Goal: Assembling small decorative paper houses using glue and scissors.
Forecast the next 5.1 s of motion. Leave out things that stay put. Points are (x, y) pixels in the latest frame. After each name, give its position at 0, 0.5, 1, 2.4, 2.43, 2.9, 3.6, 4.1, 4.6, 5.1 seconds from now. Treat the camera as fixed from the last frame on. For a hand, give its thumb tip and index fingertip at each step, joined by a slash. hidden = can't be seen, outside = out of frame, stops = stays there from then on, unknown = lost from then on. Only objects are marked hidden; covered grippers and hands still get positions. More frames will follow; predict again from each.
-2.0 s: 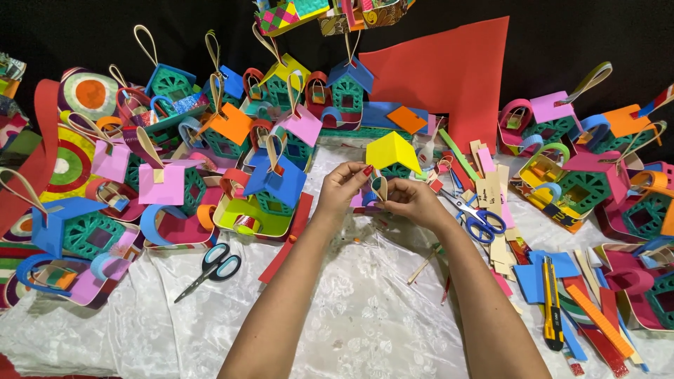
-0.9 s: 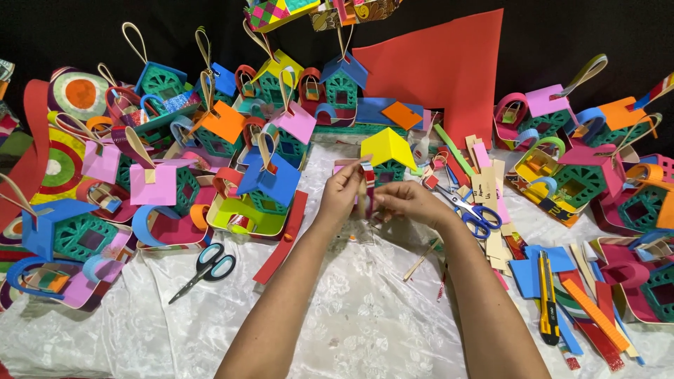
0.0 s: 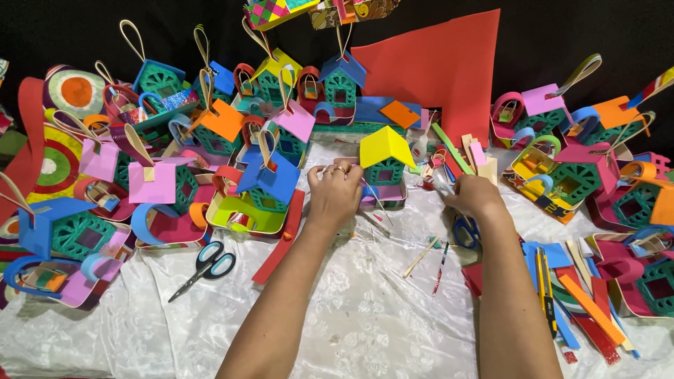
beige paper strip with patterned back: (376, 200) (392, 203) (389, 190) (369, 140) (365, 139) (376, 139) (359, 133) (365, 136) (368, 148) (392, 134)
blue-handled scissors: (460, 219) (435, 219) (435, 219) (433, 217) (433, 214) (440, 194) (385, 187) (386, 194) (398, 200) (411, 194)
left hand: (357, 180)/(358, 175) (379, 190)/(358, 192) (374, 183)/(367, 174) (367, 177)/(360, 165) (367, 176)/(360, 163) (366, 176)/(364, 158) (366, 165)/(364, 155) (370, 169)/(362, 160) (375, 179)/(366, 161) (391, 164)/(388, 154)
right hand: (443, 198)/(452, 193) (420, 201)/(423, 198) (404, 204)/(399, 199) (433, 229)/(438, 213) (432, 228)/(437, 214) (438, 210)/(447, 196) (370, 204)/(376, 189) (370, 202)/(376, 198) (384, 208)/(388, 199) (394, 204)/(395, 195)

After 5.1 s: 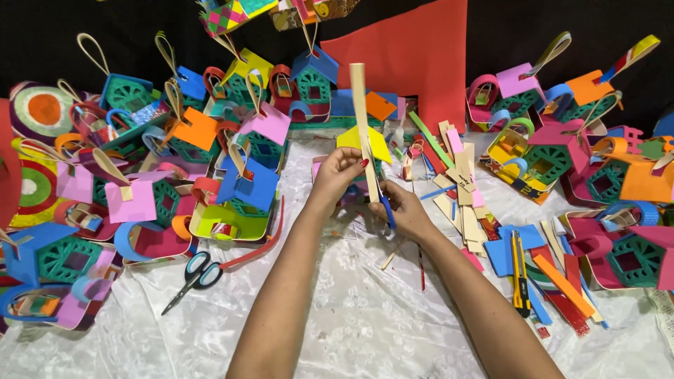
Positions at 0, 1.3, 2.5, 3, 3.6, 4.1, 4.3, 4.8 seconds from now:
beige paper strip with patterned back: (364, 134) (362, 136) (356, 138) (361, 140) (369, 145) (376, 155) (368, 155) (367, 149)
left hand: (365, 164)/(362, 153) (368, 166)/(361, 157) (359, 156)/(357, 156) (363, 160)/(362, 161) (370, 162)/(368, 164) (374, 172)/(374, 172) (366, 170)/(367, 169) (370, 168)/(362, 152)
right hand: (369, 205)/(371, 194) (370, 206)/(372, 202) (363, 211)/(366, 206) (364, 204)/(367, 202) (365, 203)/(367, 202) (373, 198)/(376, 195) (377, 192)/(379, 188) (366, 202)/(374, 187)

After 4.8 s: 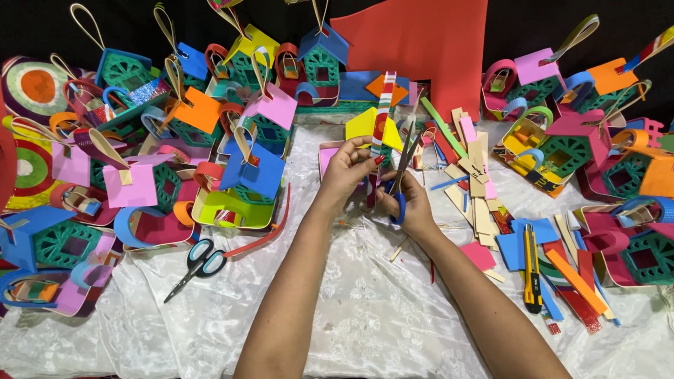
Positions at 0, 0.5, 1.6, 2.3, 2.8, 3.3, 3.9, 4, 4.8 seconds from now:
beige paper strip with patterned back: (378, 137) (377, 136) (365, 156) (376, 163) (379, 160) (378, 160) (381, 162) (382, 163) (353, 151)
blue-handled scissors: (397, 184) (393, 188) (398, 187) (387, 196) (391, 199) (391, 198) (392, 200) (393, 198) (424, 183)
left hand: (381, 157)/(372, 140) (379, 158)/(374, 149) (368, 143)/(363, 138) (377, 148)/(374, 142) (378, 147)/(375, 143) (377, 146)/(374, 143) (379, 146)/(375, 144) (380, 147)/(376, 144) (338, 140)/(338, 140)
right hand: (376, 193)/(383, 177) (374, 197)/(379, 182) (377, 198)/(376, 186) (373, 200)/(372, 193) (375, 195)/(374, 190) (375, 196)/(376, 192) (369, 196)/(376, 191) (371, 197)/(378, 191) (412, 186)/(418, 182)

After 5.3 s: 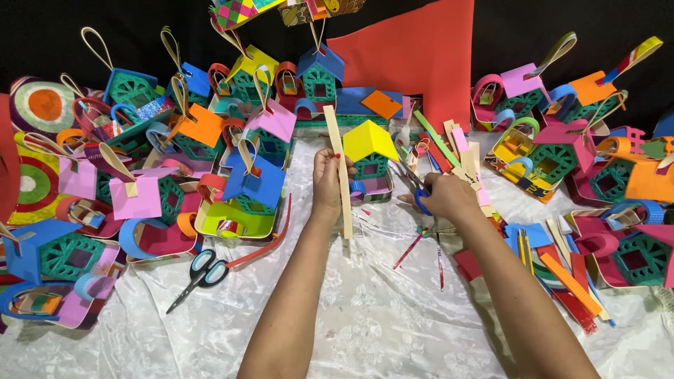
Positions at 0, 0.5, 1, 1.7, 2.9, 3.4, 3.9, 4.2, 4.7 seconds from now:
beige paper strip with patterned back: (343, 172) (342, 167) (363, 149) (378, 131) (380, 153) (369, 146) stops
blue-handled scissors: (418, 187) (427, 190) (436, 189) stops
left hand: (338, 156)/(336, 152) (342, 155)/(340, 150) (356, 159)/(359, 144) (362, 159)/(360, 138) (375, 170)/(374, 150) (372, 165)/(368, 146) (374, 162)/(367, 147) (374, 163)/(367, 148) (375, 165)/(367, 142)
right hand: (411, 200)/(420, 189) (425, 198)/(435, 185) (419, 164)/(423, 148) (395, 163)/(398, 146) (371, 180)/(375, 167) (372, 178)/(371, 162) (372, 180)/(369, 167) (373, 180)/(369, 171) (372, 182)/(367, 173)

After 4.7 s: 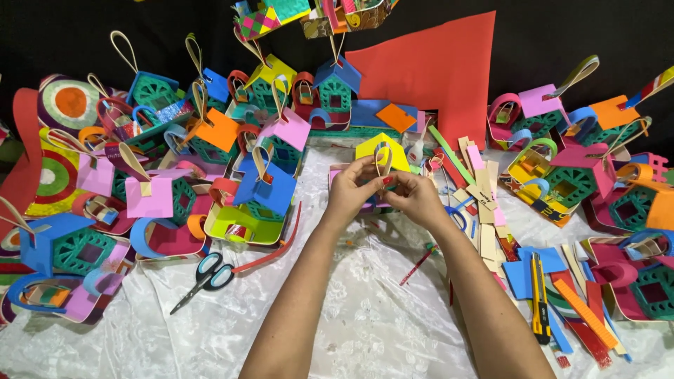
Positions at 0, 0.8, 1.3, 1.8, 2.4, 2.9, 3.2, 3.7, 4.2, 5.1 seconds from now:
beige paper strip with patterned back: (383, 160) (371, 161) (358, 159) (382, 172) (385, 176) (388, 174) (389, 174) (389, 171) (394, 180) (395, 175)
left hand: (389, 180)/(382, 156) (385, 184)/(380, 160) (380, 176)/(377, 157) (377, 180)/(382, 162) (383, 183)/(386, 172) (388, 182)/(388, 173) (388, 181)/(388, 174) (384, 180)/(386, 174) (392, 180)/(393, 173) (389, 183)/(393, 176)
right hand: (385, 197)/(380, 187) (379, 191)/(377, 182) (384, 184)/(381, 175) (397, 178)/(392, 168) (394, 176)/(391, 163) (397, 174)/(396, 163) (396, 171)/(396, 164) (397, 179)/(391, 177) (393, 182)/(394, 171) (394, 177)/(398, 165)

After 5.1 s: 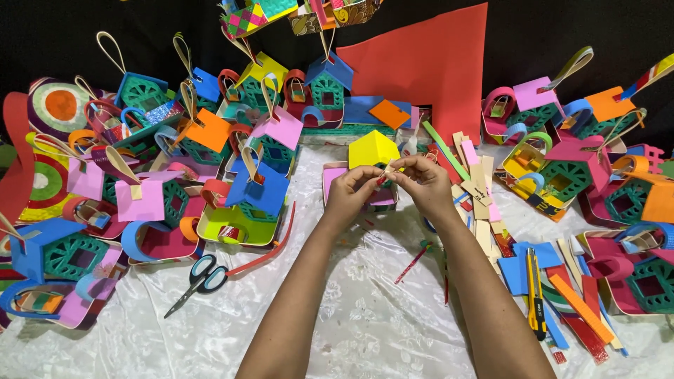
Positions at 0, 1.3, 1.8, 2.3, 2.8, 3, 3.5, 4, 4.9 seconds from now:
beige paper strip with patterned back: (386, 172) (382, 172) (382, 173) (376, 172) (365, 164) (366, 166) (376, 173) stops
small white glue bottle: (411, 145) (411, 145) (411, 145) (411, 145) (411, 145) (413, 146) (431, 148) (428, 150) (403, 162)
left hand: (381, 180)/(385, 173) (375, 176)/(377, 169) (374, 181)/(379, 170) (372, 178)/(373, 171) (363, 170)/(365, 162) (366, 172)/(366, 164) (370, 177)/(372, 171) (375, 181)/(376, 174) (373, 179)/(376, 175)
right hand: (385, 174)/(389, 162) (381, 178)/(382, 163) (380, 178)/(383, 164) (419, 154)/(420, 148) (402, 154)/(416, 141) (405, 151)/(416, 148) (431, 152)/(434, 136) (434, 153)/(431, 140) (384, 175)/(391, 159)

